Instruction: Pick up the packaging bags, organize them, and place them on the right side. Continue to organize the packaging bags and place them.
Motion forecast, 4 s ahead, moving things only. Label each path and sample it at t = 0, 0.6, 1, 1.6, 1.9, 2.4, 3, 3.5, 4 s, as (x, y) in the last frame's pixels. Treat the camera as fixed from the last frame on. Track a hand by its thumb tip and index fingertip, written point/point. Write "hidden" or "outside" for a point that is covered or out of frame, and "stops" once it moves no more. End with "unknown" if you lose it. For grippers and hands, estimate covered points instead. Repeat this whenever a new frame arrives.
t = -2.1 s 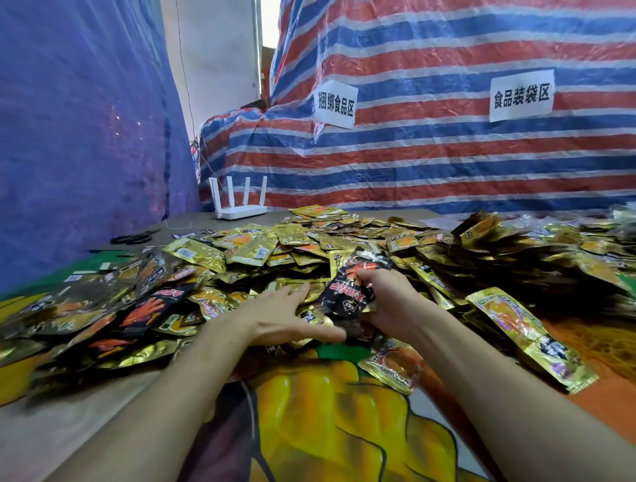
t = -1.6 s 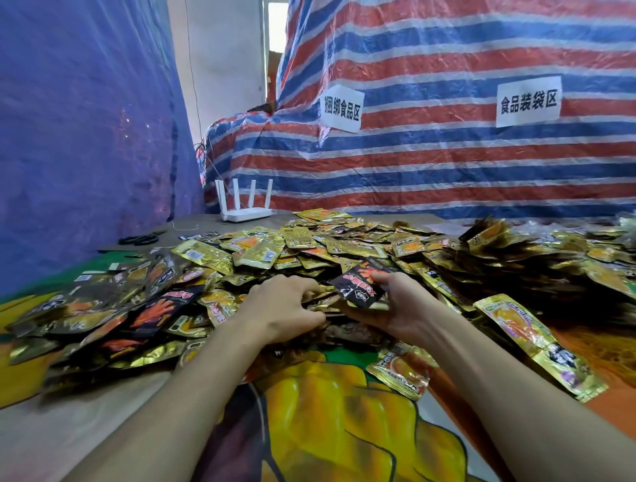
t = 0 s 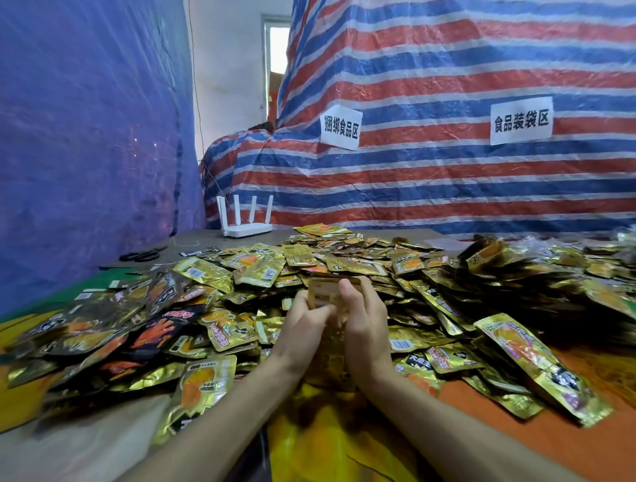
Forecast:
bundle of gold and black snack packets: (329, 323) (343, 335) (347, 336) (352, 337) (352, 337) (327, 325) (306, 324) (302, 318) (285, 300)
yellow rubber band: hidden hidden hidden hidden outside (362, 291) (343, 311) (344, 297) (304, 292)
left hand: (339, 308)/(339, 298) (356, 342)/(362, 330) unknown
right hand: (343, 282)/(330, 295) (355, 271)/(344, 291) (441, 304)/(437, 303) outside outside (373, 288)/(378, 284) (353, 301)/(348, 312) (342, 302)/(341, 270) (286, 326)/(298, 279)

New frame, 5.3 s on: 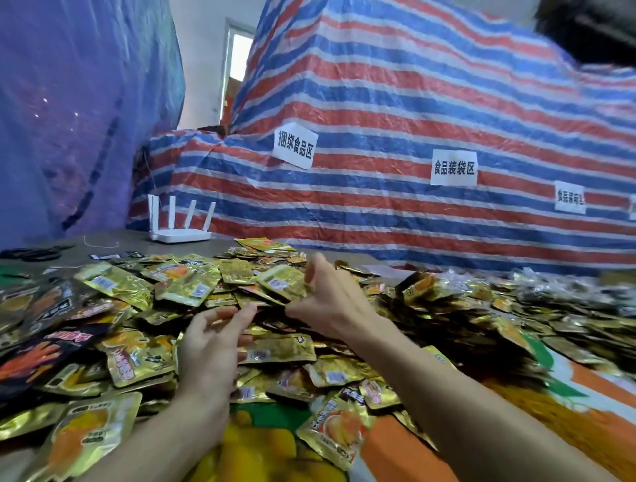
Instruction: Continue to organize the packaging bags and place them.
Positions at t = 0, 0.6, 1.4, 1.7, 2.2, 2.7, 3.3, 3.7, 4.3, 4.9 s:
bundle of gold and black snack packets: (288, 283) (349, 282) (364, 289) stops
bundle of gold snack packets: hidden hidden hidden hidden hidden (231, 351) (267, 307) (273, 320) (254, 329) (270, 327)
left hand: (255, 301)/(246, 306) (268, 306)/(275, 318) (175, 451)/(103, 427) (134, 450)/(131, 357) (176, 399)/(168, 352) (155, 345)/(181, 329) (211, 267)/(213, 264) (258, 292)/(246, 295) (264, 300)/(252, 314) (234, 285)/(226, 285)
right hand: (284, 309)/(304, 284) (341, 283)/(360, 273) (346, 447)/(306, 369) (304, 418)/(284, 394) (288, 411)/(276, 341) (274, 344)/(268, 346) (308, 286)/(320, 285) (299, 285)/(284, 279) (246, 348)/(254, 307) (264, 328)/(275, 295)

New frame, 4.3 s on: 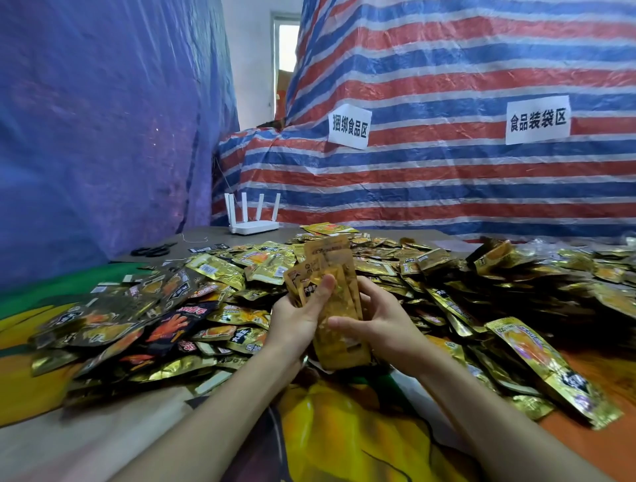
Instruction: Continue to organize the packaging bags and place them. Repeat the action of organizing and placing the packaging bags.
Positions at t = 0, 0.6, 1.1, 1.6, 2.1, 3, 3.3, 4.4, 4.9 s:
bundle of gold snack packets: (333, 301) (346, 299) (340, 291) (263, 266) (352, 294) (360, 314) (360, 327) (353, 328) (345, 329)
left hand: (340, 275)/(328, 289) (313, 263)/(304, 265) (351, 278)/(345, 267) (280, 255)/(271, 262) (356, 292)/(334, 273) (376, 326)/(365, 288) (383, 347)/(371, 309) (379, 351)/(370, 332) (372, 341)/(371, 326)
right hand: (327, 317)/(330, 282) (342, 300)/(348, 271) (343, 317)/(335, 261) (364, 337)/(348, 326) (372, 285)/(345, 286) (368, 261)/(350, 290) (364, 271)/(348, 302) outside/(603, 368) (634, 332)/(624, 331)

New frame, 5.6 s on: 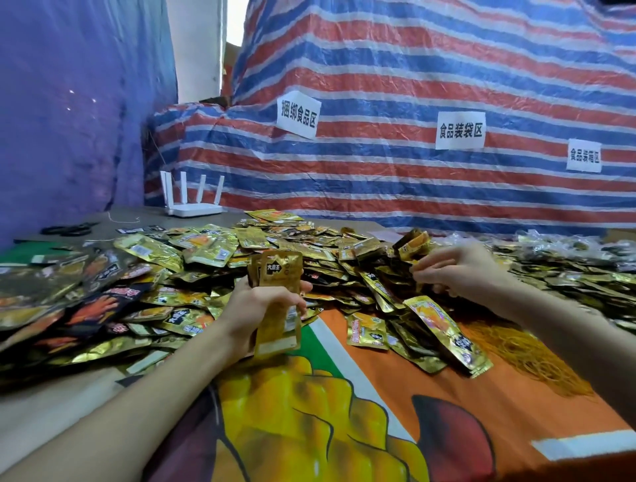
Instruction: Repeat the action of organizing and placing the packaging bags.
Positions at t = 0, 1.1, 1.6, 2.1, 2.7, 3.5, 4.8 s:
bundle of gold snack packets: (277, 303) (253, 298) (259, 301) (255, 302) (252, 267) (274, 279) (362, 247)
yellow rubber band: (414, 278) (293, 292) (306, 282) (298, 269) (269, 264) hidden hidden
left hand: (303, 306)/(304, 292) (279, 286)/(294, 277) (278, 291)/(296, 276) (278, 297)/(288, 293) (263, 253)/(277, 249) (300, 279)/(303, 281) (271, 301)/(267, 282)
right hand: (423, 276)/(420, 276) (295, 302)/(283, 294) (333, 268)/(324, 263) (291, 286)/(291, 256) (250, 308)/(266, 262) (265, 324)/(280, 272) (279, 309)/(281, 283)

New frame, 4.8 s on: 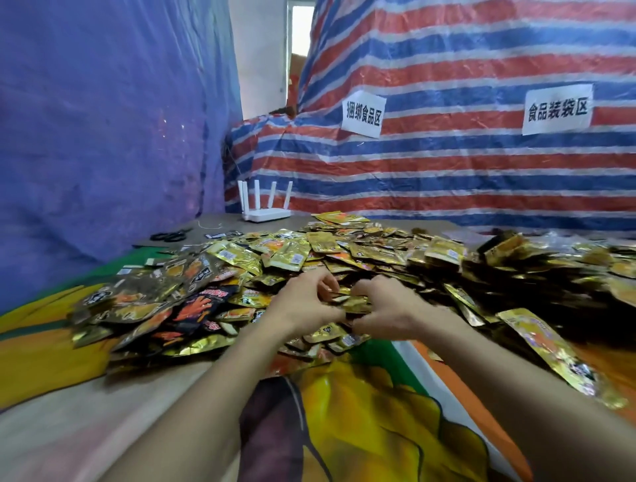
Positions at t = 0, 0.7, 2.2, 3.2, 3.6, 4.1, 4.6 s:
bundle of gold and orange snack packets: hidden (328, 305) (350, 291) (340, 297) (358, 301) (357, 295) (364, 298)
left hand: (347, 307)/(342, 288) (304, 302)/(312, 286) (342, 271)/(339, 262) (341, 287)/(324, 291) (340, 290)/(351, 288) (328, 286)/(321, 282) (343, 291)/(352, 288)
right hand: (354, 315)/(354, 289) (356, 312)/(350, 310) (385, 254)/(385, 251) (340, 278)/(353, 260) (357, 272)/(360, 266) (364, 269)/(370, 262) (368, 270)/(371, 264)

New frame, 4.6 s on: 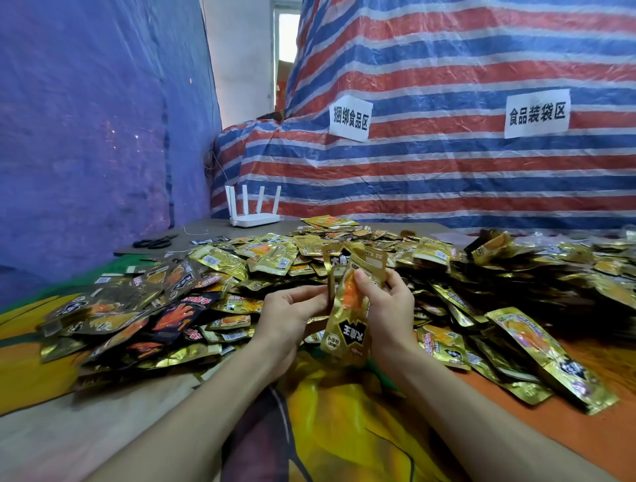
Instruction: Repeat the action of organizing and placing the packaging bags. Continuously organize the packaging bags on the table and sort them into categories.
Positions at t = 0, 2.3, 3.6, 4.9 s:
bundle of gold and orange snack packets: (352, 301) (336, 315) (315, 310) (278, 283)
yellow rubber band: hidden outside (339, 311) (313, 302)
left hand: (329, 295)/(339, 291) (358, 338)/(349, 313) (336, 324)/(330, 315) (302, 274)/(303, 280)
right hand: (356, 272)/(358, 266) outside (336, 304)/(341, 306) (302, 322)/(316, 273)

